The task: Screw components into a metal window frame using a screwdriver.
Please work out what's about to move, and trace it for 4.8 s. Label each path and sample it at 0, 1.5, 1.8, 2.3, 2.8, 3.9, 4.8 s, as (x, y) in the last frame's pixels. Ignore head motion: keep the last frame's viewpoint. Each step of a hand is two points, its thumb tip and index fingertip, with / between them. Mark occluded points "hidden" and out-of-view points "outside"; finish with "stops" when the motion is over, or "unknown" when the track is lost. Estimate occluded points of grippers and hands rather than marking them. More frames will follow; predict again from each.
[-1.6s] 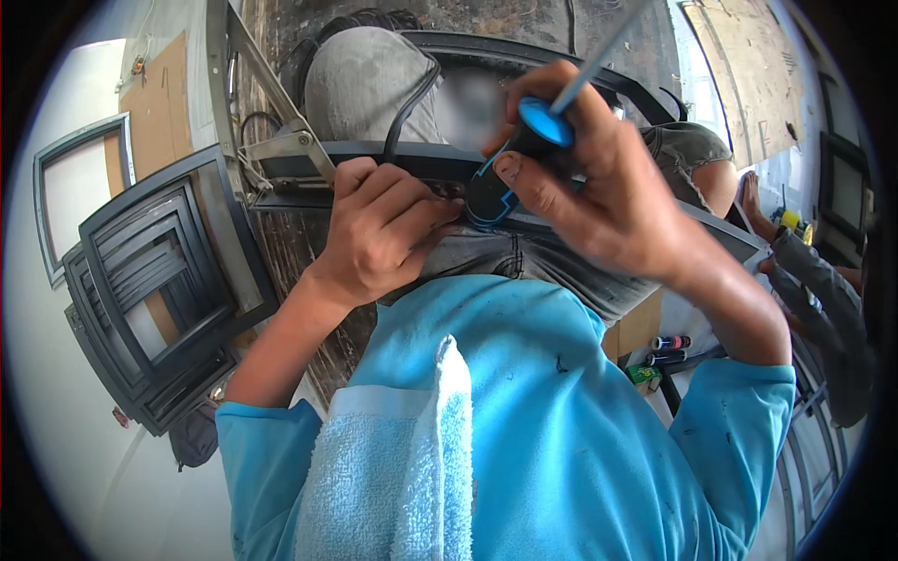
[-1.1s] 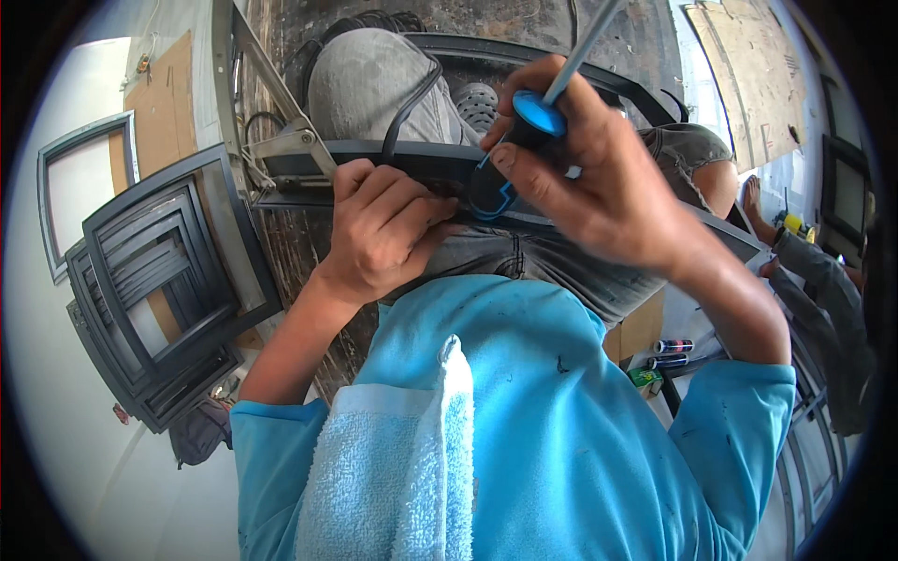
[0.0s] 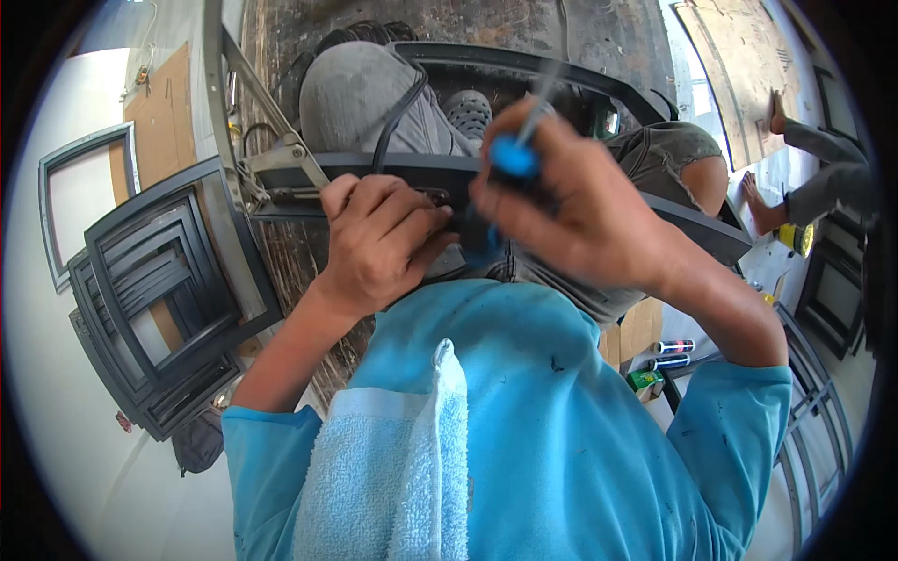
blue and black screwdriver: (514, 157) (597, 278) (599, 278) (571, 260) (614, 239) (613, 247) (608, 243)
dark metal window frame with hinge: (452, 177) (488, 188) (488, 188) (483, 185) stops
black rubber seal strip: (389, 129) (394, 143) (395, 141) (392, 144) (395, 146) (389, 137) (388, 128)
left hand: (445, 236)/(438, 219) (442, 228)/(451, 212) (456, 229)/(452, 217) (452, 227)/(450, 215) (450, 231)/(458, 224) (414, 221)/(429, 207) (428, 213)/(433, 202)
right hand: (508, 193)/(496, 146) (645, 307)/(606, 251) (651, 292)/(606, 252) (632, 269)/(582, 235) (672, 235)/(618, 208) (689, 280)/(616, 219) (681, 271)/(605, 217)

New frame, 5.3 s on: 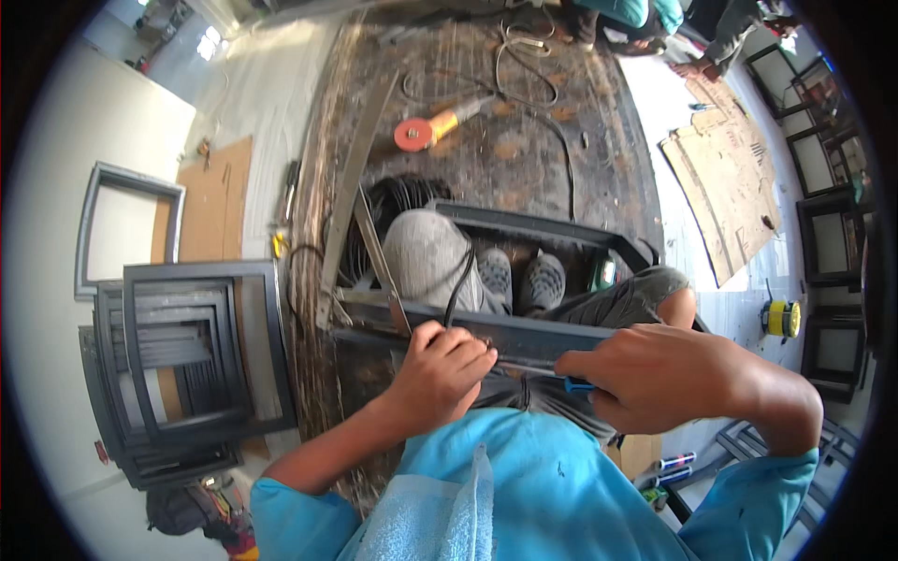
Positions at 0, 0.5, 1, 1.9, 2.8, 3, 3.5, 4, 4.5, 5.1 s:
blue and black screwdriver: (570, 383) (597, 354) (583, 328) (555, 323) (293, 156) (467, 102) (284, 109) (529, 211) (587, 277) (549, 279)
dark metal window frame with hinge: (522, 341) (520, 331) (531, 337) (518, 338) (534, 330) (523, 334) (533, 340) (514, 335) (519, 331) (492, 320)
black rubber seal strip: (453, 299) (441, 288) (447, 286) (455, 249) (224, 188) (413, 222) (310, 242) (320, 318) (354, 334) (374, 336)
left hand: (476, 378)/(490, 361) (485, 369)/(491, 356) (508, 370)/(507, 355) (478, 318)/(497, 305) (415, 353)/(429, 334) (424, 319)/(437, 303) (435, 310)/(446, 298) (416, 345)/(424, 328) (471, 351)/(482, 341) (477, 364)/(490, 347)
right hand: (605, 399)/(589, 382) (638, 370)/(601, 342) (619, 350)/(584, 309) (557, 349)/(549, 322) (282, 246)/(233, 192) (419, 111)/(402, 75) (313, 148)/(302, 124) (519, 262)/(494, 214) (565, 302)/(550, 275) (529, 310)/(523, 278)

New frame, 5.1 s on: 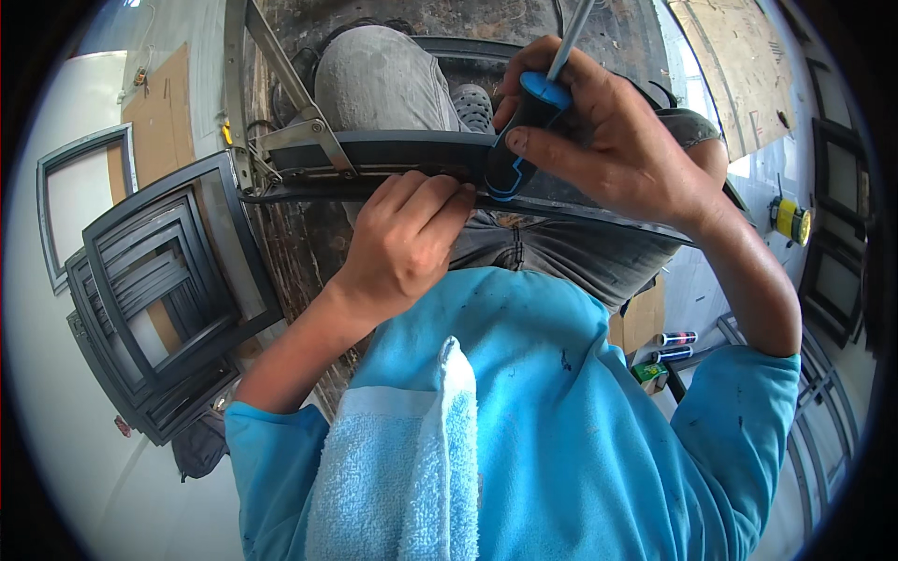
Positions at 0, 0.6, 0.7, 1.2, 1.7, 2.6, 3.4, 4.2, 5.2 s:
blue and black screwdriver: (544, 93) (521, 124) (608, 36) (587, 27) (507, 96) (546, 74) (545, 44) (623, 233) (676, 209)
dark metal window frame with hinge: (470, 157) (471, 157) (497, 174) (495, 174) (457, 165) (482, 172) (478, 172) (504, 172) (517, 168)
black rubber seal strip: (316, 195) (319, 192) (315, 197) (314, 196) (311, 193) (313, 193) (312, 194) (333, 194) (351, 189)
left hand: (455, 217)/(469, 192) (458, 213)/(458, 197) (461, 213)/(460, 196) (467, 211)/(454, 196) (465, 216)/(435, 201) (464, 218)/(440, 206) (469, 218)/(447, 204) (497, 220)/(484, 199) (503, 217)/(501, 210)
right hand: (516, 134)/(505, 93) (499, 139)/(485, 99) (534, 105)/(520, 58) (524, 95)/(518, 59) (495, 104)/(484, 77) (533, 87)/(514, 72) (534, 91)/(514, 40) (713, 286)/(645, 227) (768, 273)/(690, 183)

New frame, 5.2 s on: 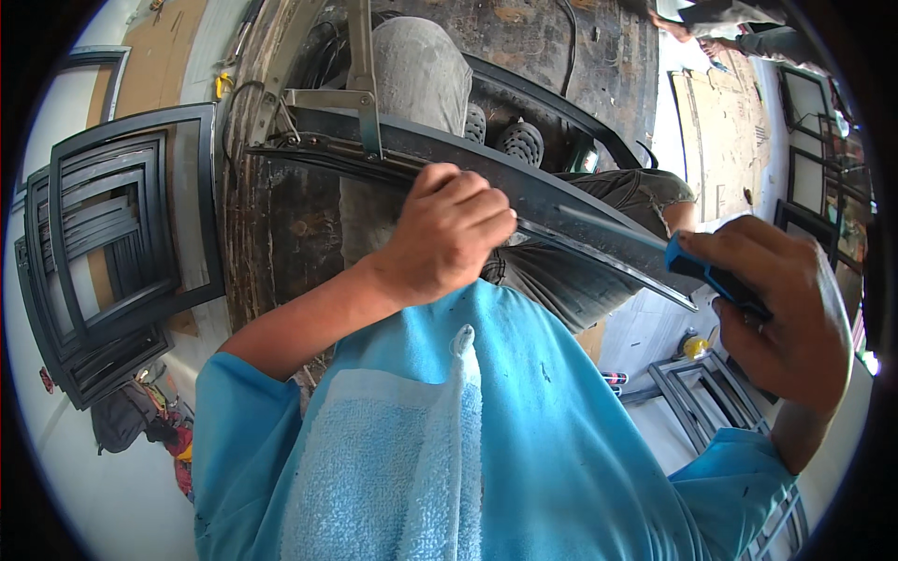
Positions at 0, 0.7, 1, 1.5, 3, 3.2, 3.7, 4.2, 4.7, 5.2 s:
blue and black screwdriver: (675, 252) (617, 249) (606, 237) (579, 227) (578, 376) (516, 400) (498, 390) (482, 399) (638, 393) (612, 273)
dark metal window frame with hinge: (530, 191) (512, 187) (510, 187) (506, 191) (563, 182) (567, 175) (565, 160) (574, 173) (563, 225) (523, 202)
black rubber seal strip: (365, 168) (320, 161) (319, 159) (340, 170) outside (427, 6) (432, 17) (438, 30) (362, 129) (308, 167)
left hand: (505, 232)/(507, 225) (452, 209)/(464, 196) (446, 199)/(462, 192) (476, 233)/(480, 216) (424, 182)/(426, 174) (431, 175)/(424, 166) (429, 167)/(425, 160) (431, 164)/(431, 156) (439, 204)/(447, 187) (443, 200)/(449, 189)
right hand: (736, 310)/(694, 235) (692, 301)/(642, 239) (681, 283)/(630, 227) (660, 253)/(606, 218) (583, 380)/(581, 376) (519, 405)/(514, 404) (500, 393)/(494, 395) (482, 396)/(480, 393) (629, 402)/(640, 386) (647, 303)/(638, 267)

